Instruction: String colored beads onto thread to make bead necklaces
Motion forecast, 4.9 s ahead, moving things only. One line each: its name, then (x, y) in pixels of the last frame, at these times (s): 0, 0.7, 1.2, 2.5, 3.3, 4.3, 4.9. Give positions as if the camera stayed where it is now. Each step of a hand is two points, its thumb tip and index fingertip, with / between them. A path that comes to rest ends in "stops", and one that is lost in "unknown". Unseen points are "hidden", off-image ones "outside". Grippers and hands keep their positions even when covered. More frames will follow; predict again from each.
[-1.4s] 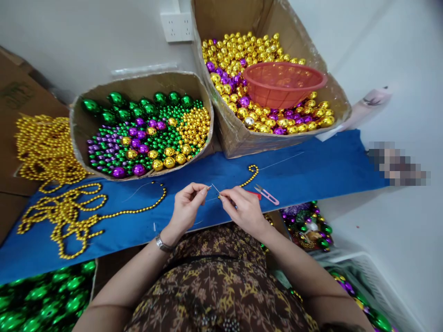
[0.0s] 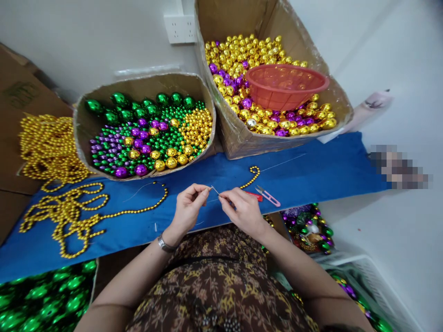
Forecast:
long metal needle: (219, 194) (221, 216) (228, 190) (213, 173) (203, 176) stops
short gold bead strand with thread: (253, 179) (253, 179) (250, 171) (264, 161) stops
small green bead: hidden hidden hidden hidden (171, 154) (208, 176) (206, 177)
left hand: (209, 191)/(209, 191) (210, 186)/(207, 189) (199, 179)/(198, 182) (170, 148)/(173, 149) (169, 151)/(171, 148) (175, 164)/(176, 156) (153, 147)/(160, 143)
right hand: (221, 198)/(218, 199) (216, 201)/(208, 198) (228, 173)/(222, 174) (215, 176)/(209, 178) (210, 182)/(203, 180) stops

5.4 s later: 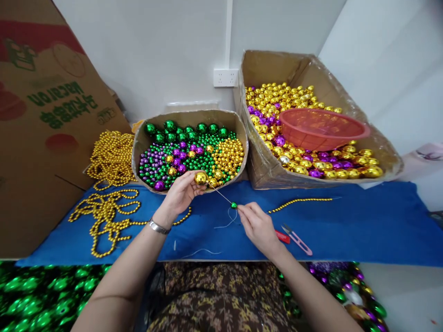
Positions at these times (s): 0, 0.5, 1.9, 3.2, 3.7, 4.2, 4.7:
long metal needle: (230, 202) (230, 202) (227, 208) (232, 214) (238, 217) (242, 214) (244, 217)
small green bead: (234, 206) (233, 206) (231, 211) (228, 213) (233, 214) (239, 212) (241, 214)
large gold bead: (201, 179) (201, 182) (210, 194) (216, 206) (225, 206) (232, 202) (236, 204)
left hand: (196, 173)/(203, 172) (197, 176)/(204, 174) (212, 197)/(213, 185) (221, 212)/(220, 199) (227, 207)/(228, 196) (217, 194)/(222, 185) (207, 185)/(210, 175)
right hand: (240, 211)/(234, 207) (240, 212)/(234, 208) (237, 216)/(230, 213) (234, 219)/(229, 216) (240, 217)/(235, 217) (243, 216)/(239, 218) (245, 219)/(242, 221)

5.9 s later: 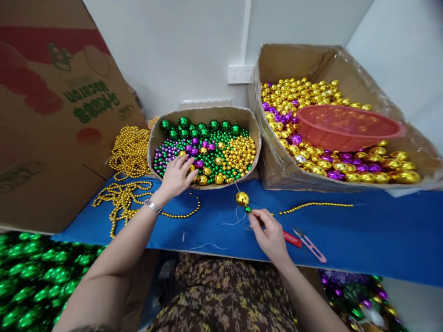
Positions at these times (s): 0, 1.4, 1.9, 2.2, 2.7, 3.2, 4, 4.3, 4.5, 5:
long metal needle: (250, 212) (241, 214) (241, 216) (239, 218) (235, 205) (262, 219) (240, 196) (240, 195) (243, 197) (246, 208)
small green bead: (248, 209) (238, 212) (238, 213) (238, 222) hidden hidden (279, 212) stops
large gold bead: (242, 199) (229, 203) (229, 204) (234, 217) (241, 219) (277, 216) stops
small purple bead: hidden (211, 180) (219, 193) (229, 212) (238, 223) (255, 212) hidden hidden hidden hidden
extra-large green bead: hidden hidden hidden hidden hidden hidden (202, 125) (204, 135) (206, 145) (204, 176)
left hand: (196, 171)/(195, 160) (209, 179)/(209, 175) (222, 195)/(218, 183) (229, 206)/(230, 206) (220, 186)/(222, 184) (242, 211)/(246, 212) (213, 135)/(208, 127) unknown
right hand: (250, 215)/(248, 216) (244, 217)/(239, 215) (244, 220)/(239, 217) (246, 222)/(242, 218) (241, 208)/(235, 208) (261, 195)/(255, 191) (241, 199)/(236, 198) (244, 200)/(238, 198) (248, 203)/(241, 199) (253, 216)/(245, 208)

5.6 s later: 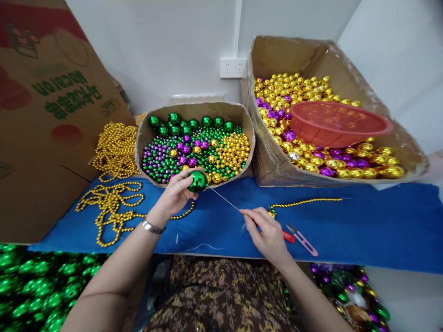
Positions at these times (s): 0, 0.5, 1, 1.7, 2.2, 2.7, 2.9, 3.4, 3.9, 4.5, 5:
long metal needle: (239, 210) (235, 213) (236, 214) (243, 210) (245, 209) (249, 205) (248, 205) (245, 207) (235, 202) (226, 205) (310, 217)
extra-large green bead: (197, 182) (213, 193) (213, 194) (236, 201) (238, 199) (242, 195) (241, 194) (236, 198) (233, 211) (234, 205) (234, 200)
small gold bead: hidden hidden hidden hidden hidden (226, 158) (218, 162) (216, 174) (230, 208) (234, 208) (236, 208)
left hand: (194, 177)/(202, 169) (217, 195)/(217, 179) (216, 197)/(216, 181) (213, 174)/(213, 167) (202, 163)/(203, 162) (226, 160)/(229, 158) (217, 161)/(220, 159) (218, 174)/(217, 170) (226, 199)/(226, 199) (242, 222)/(247, 211) (236, 209)/(236, 188)
right hand: (248, 217)/(239, 211) (241, 216)/(235, 215) (241, 217)/(236, 217) (246, 212)/(243, 213) (248, 212)/(244, 212) (251, 209)/(247, 209) (251, 209)/(247, 209) (248, 211)/(243, 209) (246, 210)/(240, 203) (232, 212)/(224, 209) (309, 212)/(293, 207)

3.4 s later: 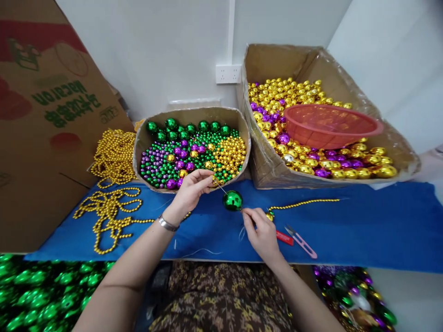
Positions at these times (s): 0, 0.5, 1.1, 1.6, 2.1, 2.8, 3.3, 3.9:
long metal needle: (242, 210) (232, 206) (223, 209) (302, 219) (257, 199) (234, 210) stops
extra-large green bead: (233, 201) (229, 215) (231, 208) (232, 203) (238, 218) stops
small gold bead: (212, 178) (227, 212) (231, 212) (234, 211) (229, 233) stops
large purple bead: hidden hidden hidden hidden (191, 167) (201, 175) (211, 189) (224, 197)
left hand: (214, 178)/(213, 174) (222, 202)/(223, 202) (240, 225)/(245, 215) (233, 213)/(233, 191) (192, 163)/(193, 160) (200, 172)/(202, 167) (210, 186)/(210, 177) (212, 187)/(215, 180)
right hand: (245, 214)/(240, 212) (243, 213)/(238, 206) (229, 216)/(221, 213) (300, 214)/(285, 210) (261, 209)/(254, 208) (241, 219)/(236, 215) (239, 217)/(233, 215) (242, 217)/(237, 215)

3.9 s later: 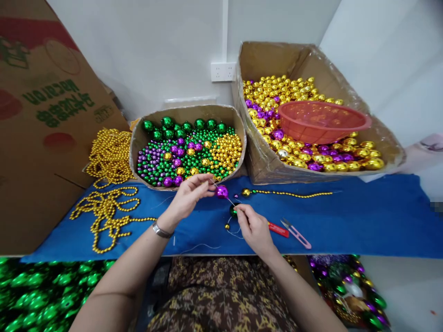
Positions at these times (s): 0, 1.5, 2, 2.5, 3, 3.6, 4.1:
large purple bead: (221, 192) (231, 199) (237, 195) (235, 196) (231, 200) (232, 202) (230, 205)
small green bead: hidden (210, 172) (231, 185) (229, 187) (224, 191) (224, 193) (222, 198)
large gold bead: hidden hidden hidden (206, 162) (206, 173) (212, 184) (208, 188)
left hand: (209, 182)/(212, 176) (209, 171)/(208, 169) (210, 160)/(209, 156) (212, 165)/(211, 155) (211, 178)/(210, 164) (214, 184)/(212, 170) (210, 189)/(210, 180)

